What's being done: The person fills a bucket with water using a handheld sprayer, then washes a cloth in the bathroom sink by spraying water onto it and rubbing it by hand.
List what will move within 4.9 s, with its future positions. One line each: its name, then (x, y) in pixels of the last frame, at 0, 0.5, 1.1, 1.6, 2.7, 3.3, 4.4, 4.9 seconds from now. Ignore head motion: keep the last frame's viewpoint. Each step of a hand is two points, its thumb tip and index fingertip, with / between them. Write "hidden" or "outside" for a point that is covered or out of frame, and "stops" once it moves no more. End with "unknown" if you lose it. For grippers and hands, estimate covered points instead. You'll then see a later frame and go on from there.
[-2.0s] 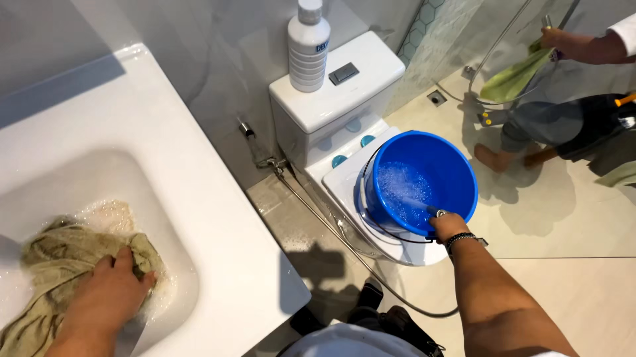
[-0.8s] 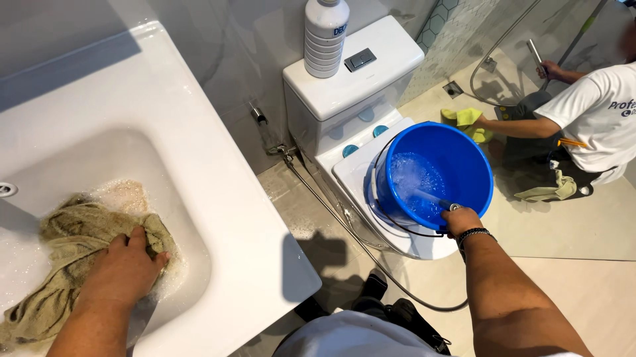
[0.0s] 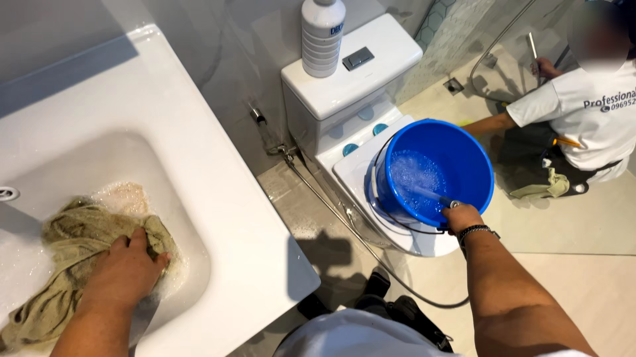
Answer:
olive green cloth: (84, 252) (78, 254) (86, 278) (77, 282) (63, 269) (36, 282) (48, 280) (30, 294)
chrome handheld sprayer: (449, 203) (450, 199) (383, 197) (261, 239) (141, 290) (96, 269) (178, 230) (183, 226)
left hand: (166, 253)/(137, 228) (166, 252)/(135, 227) (177, 262)/(149, 233) (131, 267)/(141, 249) (140, 259)/(137, 245) (101, 244)/(106, 225) (77, 258)/(81, 226) (81, 257)/(74, 231)
right hand: (443, 210)/(440, 199) (443, 208)/(443, 198) (375, 214)/(378, 211) (258, 268)/(269, 264) (146, 311)/(167, 290) (102, 298)/(125, 277) (187, 251)/(196, 239) (200, 241)/(222, 245)

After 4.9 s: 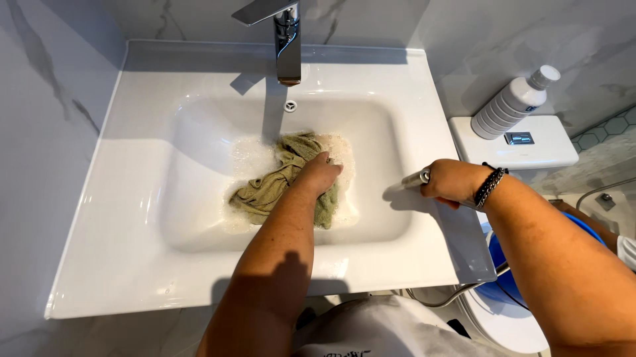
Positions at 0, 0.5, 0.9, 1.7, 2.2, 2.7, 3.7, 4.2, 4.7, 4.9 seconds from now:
olive green cloth: (285, 178) (287, 178) (283, 180) (332, 190) (314, 186) (314, 189) (316, 188) (316, 186) (312, 175) (313, 178)
chrome handheld sprayer: (416, 178) (409, 135) (429, 175) (413, 153) (387, 172) (370, 184) (375, 178) (374, 189) stops
left hand: (338, 169)/(324, 153) (324, 178)/(328, 165) (338, 180)/(316, 174) (366, 145)/(363, 136) (325, 152)/(321, 156) (319, 155)/(315, 166) (321, 166)/(322, 168) (316, 164)/(315, 161) (304, 141)/(307, 140) (305, 144)/(304, 142)
right hand: (423, 193)/(441, 202) (413, 151)/(427, 160) (436, 190)/(457, 198) (413, 171)/(420, 174) (389, 189)/(395, 183) (378, 199)/(387, 196) (382, 191)/(387, 191) (386, 203)/(387, 199) (387, 202)/(392, 196) (387, 200)/(393, 197)

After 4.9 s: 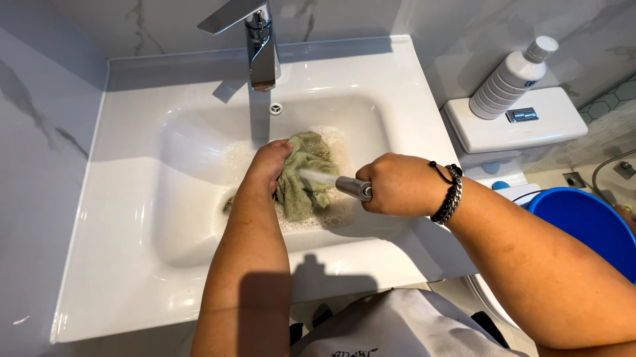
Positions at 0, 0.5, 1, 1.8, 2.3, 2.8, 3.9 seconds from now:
olive green cloth: (302, 178) (304, 173) (312, 186) (314, 189) (316, 186) (309, 173) (317, 176)
chrome handheld sprayer: (354, 187) (352, 202) (353, 180) (355, 187) (355, 181) (356, 184) (358, 177)
left hand: (290, 145)/(290, 143) (296, 142)/(283, 137) (315, 148)/(307, 147) (320, 144)/(327, 163) (325, 144)/(323, 150) (300, 148)/(277, 143) (321, 167)/(322, 168)
right hand: (370, 201)/(378, 196) (366, 214)/(370, 208) (366, 193)/(372, 189) (371, 200)/(375, 194) (368, 194)/(374, 191) (370, 197)/(373, 193) (369, 191)/(371, 185)

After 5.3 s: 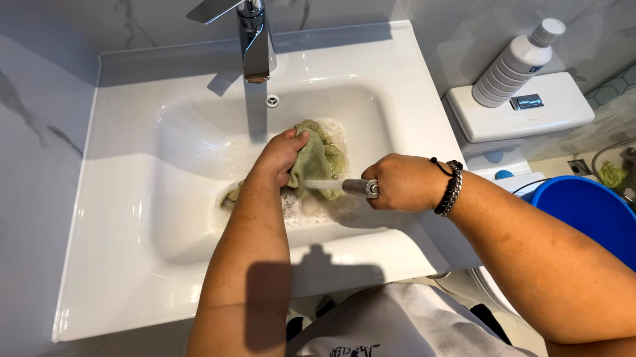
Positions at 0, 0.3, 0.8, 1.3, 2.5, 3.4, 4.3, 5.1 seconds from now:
olive green cloth: (315, 162) (315, 162) (314, 160) (312, 162) (311, 158) (304, 162) (298, 179) (299, 180)
chrome handheld sprayer: (361, 187) (362, 182) (348, 189) (360, 176) (354, 195) (367, 172) (357, 171) (360, 167)
left hand: (307, 132)/(298, 132) (304, 127)/(308, 130) (303, 130)/(307, 133) (304, 124)/(311, 129) (303, 145)/(287, 132) (302, 134)/(316, 123) (307, 152)/(310, 148) (303, 148)/(306, 152)
right hand: (374, 200)/(380, 195) (372, 198)/(381, 190) (365, 204)/(372, 197) (372, 192)/(375, 185) (370, 208)/(373, 199) (380, 189)/(388, 183) (372, 187)/(379, 181) (372, 184)/(378, 179)

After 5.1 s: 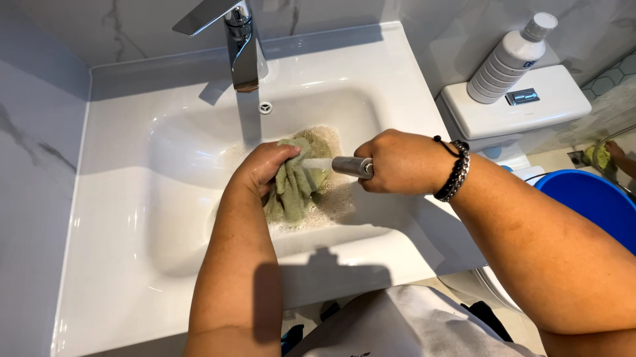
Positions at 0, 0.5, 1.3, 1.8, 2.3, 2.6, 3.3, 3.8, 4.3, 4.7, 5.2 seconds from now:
chrome handheld sprayer: (353, 167) (354, 158) (343, 169) (341, 168) (348, 164) (351, 164) (349, 175) (350, 175) (350, 175) (351, 183) (351, 189)
left hand: (296, 149)/(301, 153) (295, 157)/(306, 158) (255, 168)/(260, 144) (289, 167)/(287, 160) (287, 170)/(287, 170) (286, 169)/(284, 163) (290, 174)/(287, 170) (292, 156)/(284, 146) (291, 145)/(287, 144) (290, 140)/(290, 142) (289, 133)/(291, 137)
right hand: (365, 183)/(372, 178) (365, 175)/(374, 170) (358, 182)/(368, 178) (355, 184)/(363, 178) (361, 180)/(367, 175) (363, 179)/(369, 174) (361, 188)/(370, 182) (364, 190)/(370, 184) (367, 189)/(374, 184) (364, 196)/(370, 191) (367, 202)/(374, 197)

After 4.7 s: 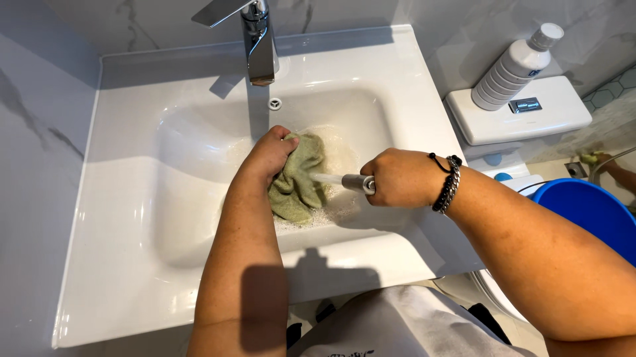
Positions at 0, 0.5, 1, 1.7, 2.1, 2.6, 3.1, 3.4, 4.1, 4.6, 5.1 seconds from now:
chrome handheld sprayer: (358, 183) (358, 190) (360, 186) (360, 180) (360, 178) (358, 184) (355, 186) (364, 171) (363, 167) (363, 164) (366, 158)
left hand: (297, 138)/(297, 140) (296, 131)/(298, 136) (298, 130)/(300, 134) (296, 130)/(299, 134) (297, 130)/(298, 132) (296, 126)/(297, 127) (298, 127)/(299, 127) (299, 131)/(302, 135) (298, 129)/(298, 130) (298, 126)/(299, 126) (303, 131)/(303, 130)
right hand: (371, 196)/(377, 191) (374, 203)/(380, 198) (376, 201)/(379, 193) (374, 195)/(378, 187) (374, 195)/(381, 188) (374, 198)/(379, 192) (371, 202)/(379, 194) (377, 188)/(385, 182) (378, 184)/(385, 180) (378, 182)/(386, 176) (382, 177)/(387, 172)

